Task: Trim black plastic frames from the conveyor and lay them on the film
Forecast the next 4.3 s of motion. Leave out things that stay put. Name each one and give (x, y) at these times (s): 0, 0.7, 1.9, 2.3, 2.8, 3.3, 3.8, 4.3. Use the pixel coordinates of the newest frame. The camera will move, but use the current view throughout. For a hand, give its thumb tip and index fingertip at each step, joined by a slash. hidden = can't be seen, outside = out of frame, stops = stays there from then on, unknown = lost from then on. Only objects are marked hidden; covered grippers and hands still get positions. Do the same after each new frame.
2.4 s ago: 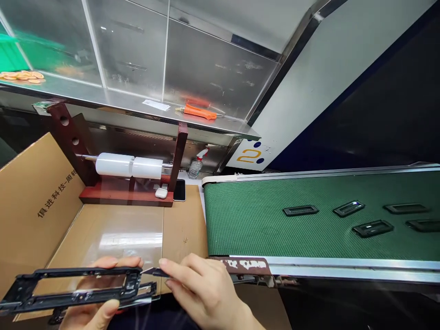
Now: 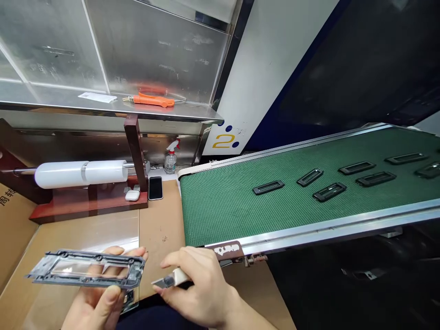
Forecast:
black plastic frame: (88, 270) (112, 267) outside (102, 314) (121, 275) (126, 285) (109, 289) (110, 288)
white utility knife: (172, 279) (187, 266) (157, 314) (165, 288) (152, 269) (147, 283) (136, 283) (135, 282)
clear protective film: (103, 238) (103, 238) (103, 238) (103, 238) (103, 238) (95, 252) (87, 266) (88, 265)
left hand: (117, 273)/(116, 251) (123, 274)/(130, 252) unknown
right hand: (152, 289)/(159, 265) (165, 253)/(168, 256) outside/(130, 296) (129, 318)/(133, 284) (135, 292)/(135, 282) (139, 292)/(136, 278) (130, 290)/(126, 276) (129, 288)/(126, 274)

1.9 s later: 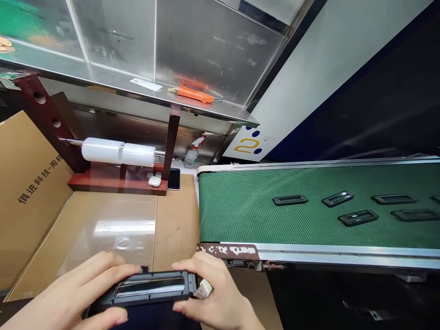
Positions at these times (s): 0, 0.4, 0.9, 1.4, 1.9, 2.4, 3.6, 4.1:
black plastic frame: (146, 289) (152, 277) (148, 250) (145, 260) (129, 259) stops
white utility knife: (203, 290) (207, 270) (175, 251) (163, 262) (151, 261) (150, 259) (147, 249) (148, 244)
right hand: (172, 317)/(173, 269) (181, 287)/(172, 259) (160, 268)/(159, 259) (155, 269)/(153, 256) (146, 265)/(143, 252) (145, 263)/(143, 250) (140, 250)/(136, 247) (143, 248)/(146, 242)

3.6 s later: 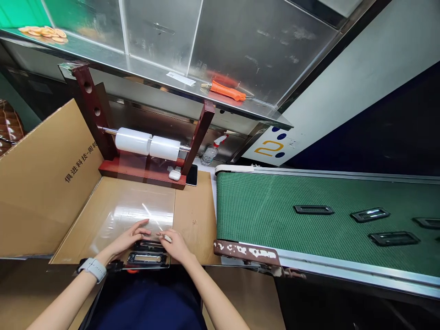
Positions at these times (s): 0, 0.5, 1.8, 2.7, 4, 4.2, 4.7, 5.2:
black plastic frame: (148, 246) (149, 246) (150, 243) (159, 239) (154, 261) (150, 263) (150, 265) (150, 259)
black plastic frame: (147, 258) (147, 258) (147, 258) (152, 255) (147, 280) (146, 281) (147, 283) (148, 275)
white utility knife: (166, 237) (166, 234) (173, 237) (175, 241) (176, 262) (173, 264) (173, 265) (171, 259)
left hand: (146, 230)/(150, 222) (148, 228)/(152, 227) (143, 223)/(147, 221) (139, 247)/(138, 245) (128, 275)/(135, 267) (128, 275)/(134, 267) (127, 283)/(135, 268) (131, 268)/(134, 259)
right hand: (160, 238)/(156, 234) (163, 236)/(165, 231) (169, 238)/(168, 226) (167, 247)/(167, 239) (170, 266)/(165, 254) (167, 269)/(163, 256) (167, 270)/(162, 257) (167, 264)/(163, 252)

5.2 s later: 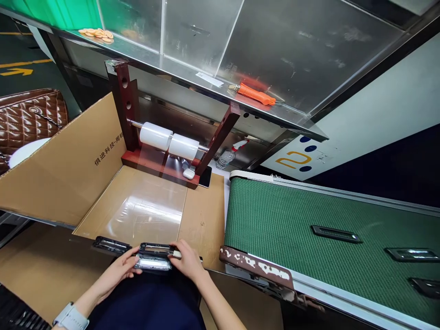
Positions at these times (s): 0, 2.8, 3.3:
black plastic frame: (336, 234) (284, 196) hidden
white utility knife: (176, 254) (317, 212) hidden
right hand: (171, 257)/(169, 245) (301, 211)/(299, 194) unknown

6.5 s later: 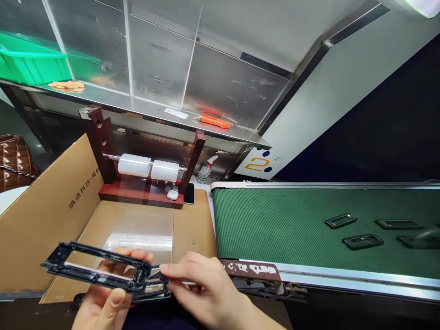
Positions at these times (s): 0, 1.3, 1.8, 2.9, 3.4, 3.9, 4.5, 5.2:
black plastic frame: hidden (251, 238) (262, 243) (261, 248) (233, 275) (130, 323) (123, 277) (118, 279)
white utility knife: (164, 271) (316, 256) (320, 259) (296, 268) (265, 271) (167, 298) (141, 283) (138, 283)
clear protective film: (141, 237) (141, 237) (141, 237) (141, 237) (141, 237) (141, 237) (137, 245) (135, 245)
right hand: (172, 284)/(160, 269) (297, 265)/(289, 264) (306, 271)/(291, 268) (301, 270)/(291, 260) (248, 274)/(240, 251) (156, 312)/(152, 292) (136, 286)/(135, 274) (130, 288)/(131, 276)

